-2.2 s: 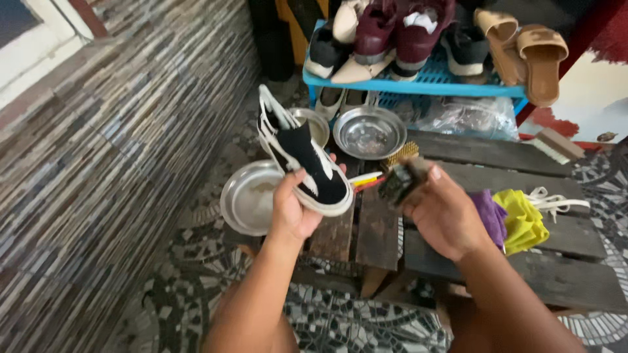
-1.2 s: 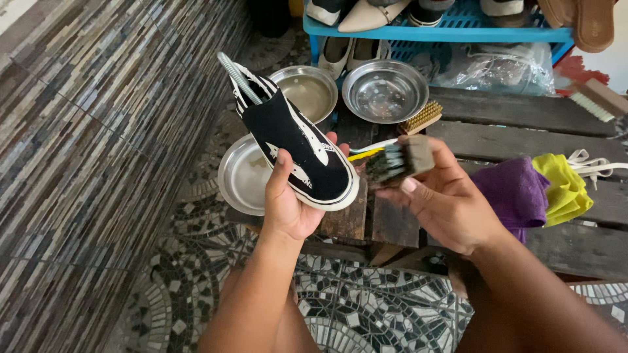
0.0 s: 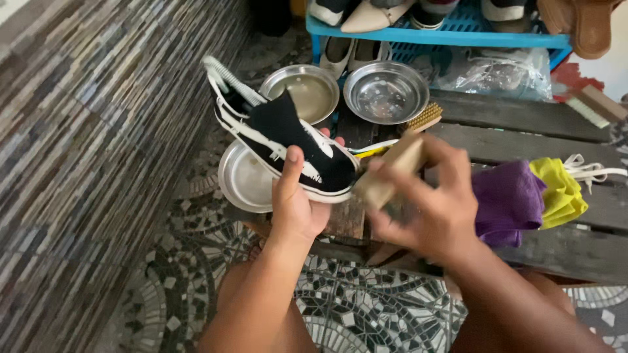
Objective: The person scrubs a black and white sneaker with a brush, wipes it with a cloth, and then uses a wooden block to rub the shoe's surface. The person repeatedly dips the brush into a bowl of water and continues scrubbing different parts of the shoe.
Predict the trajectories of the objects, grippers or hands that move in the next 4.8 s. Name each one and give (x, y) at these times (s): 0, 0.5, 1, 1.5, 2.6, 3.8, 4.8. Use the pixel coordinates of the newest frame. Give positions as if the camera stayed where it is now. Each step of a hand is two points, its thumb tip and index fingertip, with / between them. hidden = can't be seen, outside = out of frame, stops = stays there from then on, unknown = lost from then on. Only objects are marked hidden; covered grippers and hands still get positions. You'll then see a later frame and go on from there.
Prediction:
black and white sneaker: (285, 139) (289, 134) (288, 140) (293, 140) (292, 142) (287, 148) (290, 153)
wooden block brush with dark bristles: (391, 172) (343, 223) (387, 184) (353, 221) (359, 217) (355, 218) (343, 233)
left hand: (297, 153)/(313, 132) (301, 151)/(318, 134) (299, 153)/(318, 134) (297, 150)/(325, 140) (292, 153)/(327, 139) (282, 149)/(318, 139) (270, 151)/(317, 146)
right hand: (366, 210)/(373, 177) (339, 238)/(336, 215) (362, 216)/(368, 184) (352, 240)/(346, 208) (353, 241)/(353, 204) (346, 237)/(352, 208) (354, 223)/(360, 187)

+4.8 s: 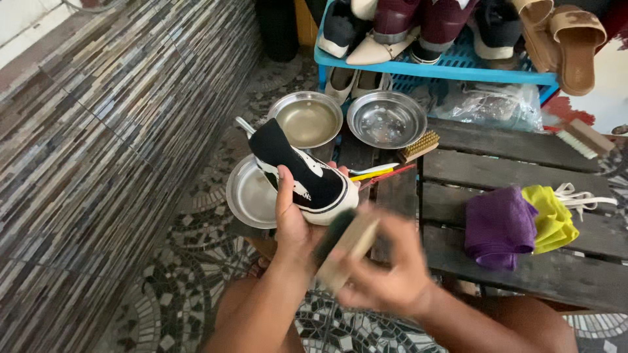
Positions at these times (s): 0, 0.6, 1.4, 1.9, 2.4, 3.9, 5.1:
black and white sneaker: (297, 172) (295, 172) (283, 170) (282, 169) (291, 168) (326, 174) (317, 172)
wooden block brush with dark bristles: (345, 249) (376, 213) (357, 246) (400, 204) (363, 244) (398, 217) (404, 203)
left hand: (279, 169)/(323, 166) (280, 170)/(328, 168) (284, 180)/(318, 162) (296, 187)/(303, 154) (290, 180)/(322, 159) (315, 182)/(351, 163) (298, 173)/(340, 164)
right hand: (357, 240)/(363, 206) (357, 239)/(378, 204) (350, 273)/(353, 237) (372, 243)/(384, 205) (362, 273)/(361, 231) (387, 253)/(387, 210) (384, 247)/(397, 207)

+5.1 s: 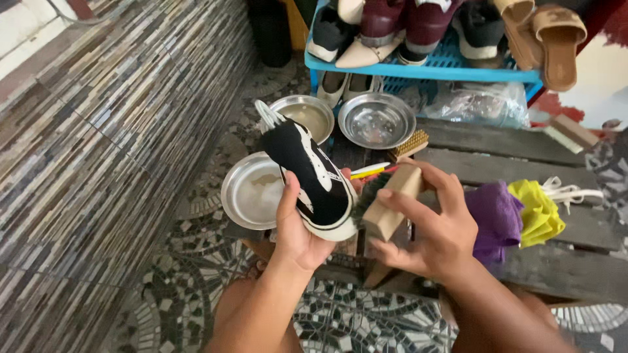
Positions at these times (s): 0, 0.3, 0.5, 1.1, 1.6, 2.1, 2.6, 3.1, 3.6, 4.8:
black and white sneaker: (308, 174) (305, 173) (307, 173) (302, 170) (304, 146) (306, 157) (301, 161) (309, 162) (309, 155) (293, 160)
wooden block brush with dark bristles: (391, 201) (384, 205) (342, 264) (358, 228) (375, 187) (367, 202) (380, 194) (386, 172) (344, 217) (350, 227)
left hand: (289, 175)/(331, 165) (287, 174)/(326, 165) (284, 172)/(332, 168) (281, 169)/(327, 161) (283, 145)/(321, 133) (285, 163)/(326, 150) (301, 169)/(326, 153) (306, 165)/(324, 151) (302, 158)/(335, 155) (327, 162)/(256, 167)
right hand: (373, 244)/(383, 205) (363, 254)/(378, 211) (347, 268)/(361, 224) (355, 256)/(361, 211) (358, 225)/(366, 178) (361, 238)/(360, 197) (374, 231)/(374, 191) (371, 191)/(374, 185) (338, 238)/(343, 229) (351, 249)/(350, 232)

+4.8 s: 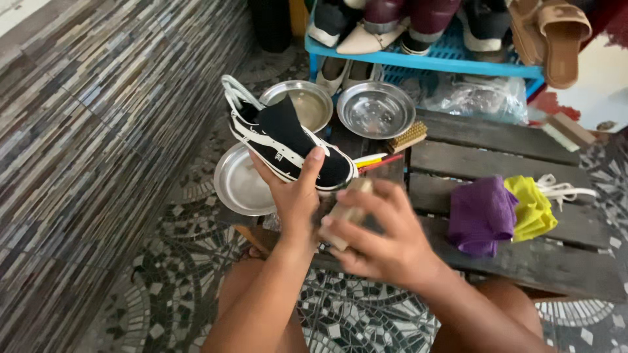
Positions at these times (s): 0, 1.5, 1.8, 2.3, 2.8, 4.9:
black and white sneaker: (289, 143) (309, 151) (316, 154) (316, 158) (317, 160) (304, 155)
wooden block brush with dark bristles: (345, 213) (354, 214) (358, 216) (400, 173) (365, 204) (371, 201)
left hand: (324, 147)/(252, 149) (312, 156)/(286, 143) (314, 155)/(303, 137) (311, 154)/(336, 143) (310, 154)/(351, 156) (302, 155)/(295, 139)
right hand: (346, 235)/(345, 218) (349, 237)/(352, 228) (355, 234)/(356, 222) (375, 209)/(385, 189) (345, 230)/(360, 220) (352, 248)/(357, 232)

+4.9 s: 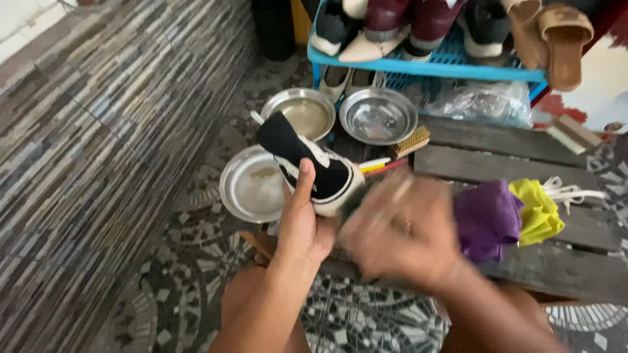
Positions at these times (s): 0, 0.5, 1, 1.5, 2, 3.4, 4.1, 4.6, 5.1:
black and white sneaker: (308, 162) (317, 164) (312, 164) (307, 163) (310, 154) (303, 153) (299, 153) (296, 160) (314, 156)
wooden block brush with dark bristles: (375, 208) (372, 231) (404, 194) (392, 209) (369, 233) (362, 240) (362, 232) (414, 171) (398, 187)
left hand: (306, 162)/(300, 146) (313, 166)/(303, 145) (310, 167)/(300, 143) (315, 164)/(289, 148) (325, 157)/(272, 155) (338, 169)/(266, 156) (330, 165)/(263, 155) (304, 158)/(271, 142) (316, 170)/(324, 149)
right hand: (356, 255)/(361, 238) (371, 234)/(377, 230) (376, 229)/(382, 204) (363, 237)/(367, 226) (358, 253)/(355, 238) (348, 255)/(348, 228) (344, 249)/(343, 223) (392, 180)/(404, 160) (382, 198)/(391, 177)

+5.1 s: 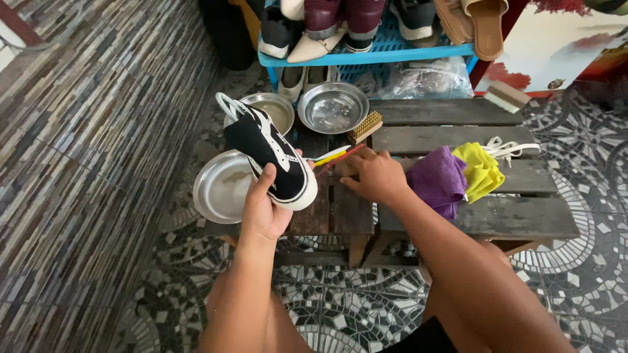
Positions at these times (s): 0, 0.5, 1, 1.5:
black and white sneaker: (269, 154) (283, 155) (303, 157) (304, 156)
purple cloth: (438, 180) (438, 180) (440, 194) (406, 155)
left hand: (272, 166)/(278, 146) (277, 171)/(282, 142) (295, 172)/(307, 146) (301, 164)/(296, 141)
right hand: (344, 182)/(349, 162) (411, 180)/(426, 145) (428, 188)/(418, 166) (409, 173)/(402, 153)

